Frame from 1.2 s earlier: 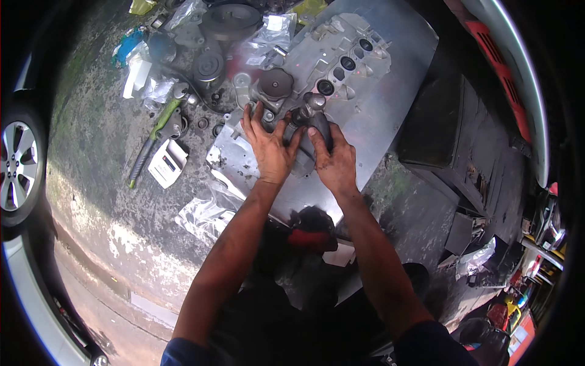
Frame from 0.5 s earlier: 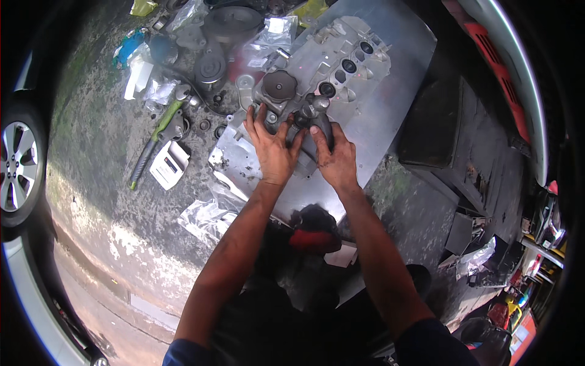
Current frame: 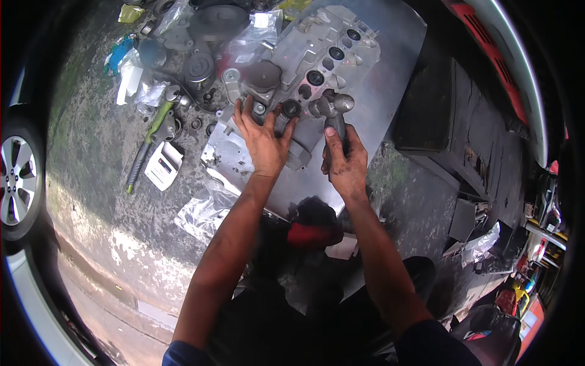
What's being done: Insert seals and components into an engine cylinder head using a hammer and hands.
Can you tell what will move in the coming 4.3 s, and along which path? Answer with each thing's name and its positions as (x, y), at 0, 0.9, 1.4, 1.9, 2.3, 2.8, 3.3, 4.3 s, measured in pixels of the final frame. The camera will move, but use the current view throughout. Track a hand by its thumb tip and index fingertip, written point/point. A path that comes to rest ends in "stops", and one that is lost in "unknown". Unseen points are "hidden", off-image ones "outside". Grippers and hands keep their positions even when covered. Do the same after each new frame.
ball-peen hammer with black handle: (335, 124) (315, 126) (316, 132) (312, 122) (334, 130) (330, 138) (344, 127) (348, 136)
left hand: (295, 122)/(280, 105) (286, 114)/(290, 100) (286, 111)/(292, 98) (286, 114)/(287, 101) (286, 113)/(290, 99) (286, 114)/(291, 96) (296, 122)/(287, 99) (299, 130)/(300, 105)
right hand: (324, 128)/(326, 138) (309, 135)/(313, 139) (310, 144)/(321, 136) (304, 137)/(317, 128) (324, 139)/(326, 142) (325, 143)/(322, 151) (341, 131)/(335, 139) (340, 141)/(337, 144)

